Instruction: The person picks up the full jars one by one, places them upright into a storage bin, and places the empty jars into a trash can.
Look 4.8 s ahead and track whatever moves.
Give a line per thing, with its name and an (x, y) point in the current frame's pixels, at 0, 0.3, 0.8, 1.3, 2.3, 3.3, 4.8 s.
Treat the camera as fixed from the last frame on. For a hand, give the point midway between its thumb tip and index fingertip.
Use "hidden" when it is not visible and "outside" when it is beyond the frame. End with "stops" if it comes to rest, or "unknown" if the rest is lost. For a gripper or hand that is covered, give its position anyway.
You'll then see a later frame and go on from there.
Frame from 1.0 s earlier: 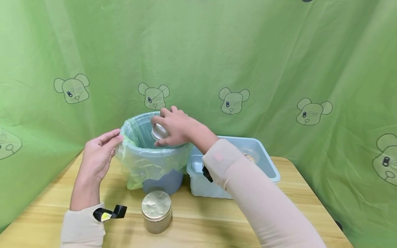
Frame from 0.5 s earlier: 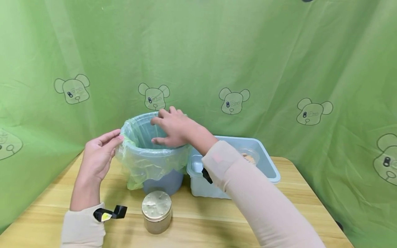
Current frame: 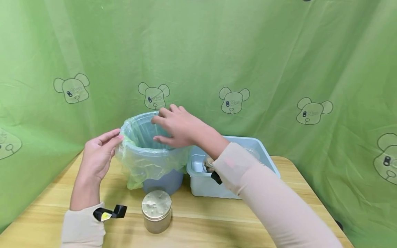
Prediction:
right hand: (164, 131) (165, 136) (165, 155) (163, 180) (157, 214) (156, 215) (160, 217)

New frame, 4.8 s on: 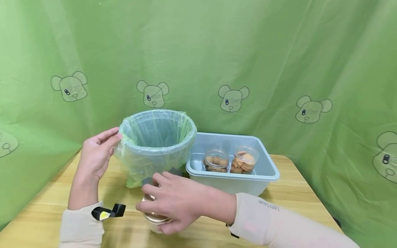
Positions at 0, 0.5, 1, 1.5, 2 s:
empty clear jar with gold lid: (158, 213) (151, 208) (141, 201) (131, 181) hidden
right hand: (160, 216) (153, 214) (142, 204) (129, 182) unknown

